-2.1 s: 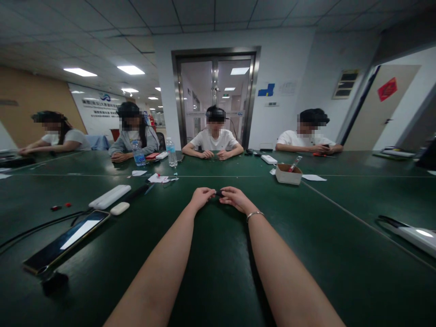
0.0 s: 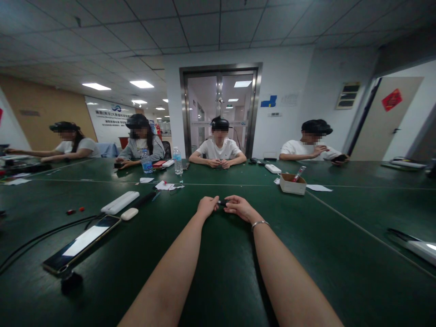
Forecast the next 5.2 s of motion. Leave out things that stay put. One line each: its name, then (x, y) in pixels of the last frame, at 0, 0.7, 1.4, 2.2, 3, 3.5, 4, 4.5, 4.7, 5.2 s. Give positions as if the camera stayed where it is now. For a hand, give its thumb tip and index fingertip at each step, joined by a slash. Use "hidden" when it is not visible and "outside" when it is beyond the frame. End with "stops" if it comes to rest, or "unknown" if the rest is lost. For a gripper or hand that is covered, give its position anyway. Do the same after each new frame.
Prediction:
left hand: (219, 196)/(218, 208) (220, 196)/(219, 206) (221, 200)/(221, 202) (220, 197)/(219, 204) (219, 196)/(219, 208) (220, 197)/(220, 206) (222, 200)/(221, 201) stops

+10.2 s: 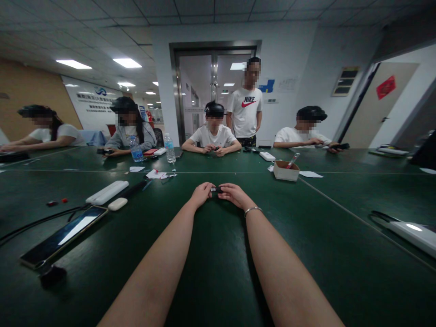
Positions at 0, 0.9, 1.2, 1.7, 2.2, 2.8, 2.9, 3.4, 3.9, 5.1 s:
left hand: (212, 184)/(215, 188) (212, 187)/(215, 187) (212, 186)/(214, 188) (214, 187)/(213, 188) (213, 184)/(212, 192) (214, 186)/(213, 188) (215, 188)/(214, 188) (213, 185)/(210, 197) (207, 181)/(209, 188) (212, 185)/(211, 194)

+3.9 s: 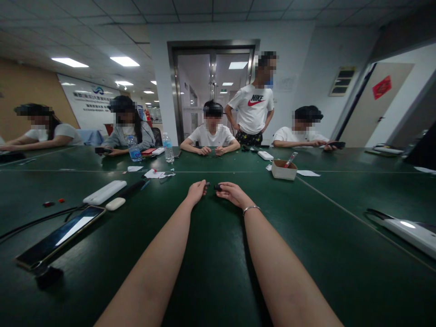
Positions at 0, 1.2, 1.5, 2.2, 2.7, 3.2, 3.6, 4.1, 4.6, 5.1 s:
left hand: (205, 180)/(208, 187) (211, 184)/(210, 194) (211, 184)/(209, 196) (208, 184)/(209, 197) (209, 184)/(210, 198) (212, 184)/(211, 192) (213, 186)/(212, 189) (215, 189)/(214, 189) (213, 186)/(212, 193) (212, 185)/(211, 194)

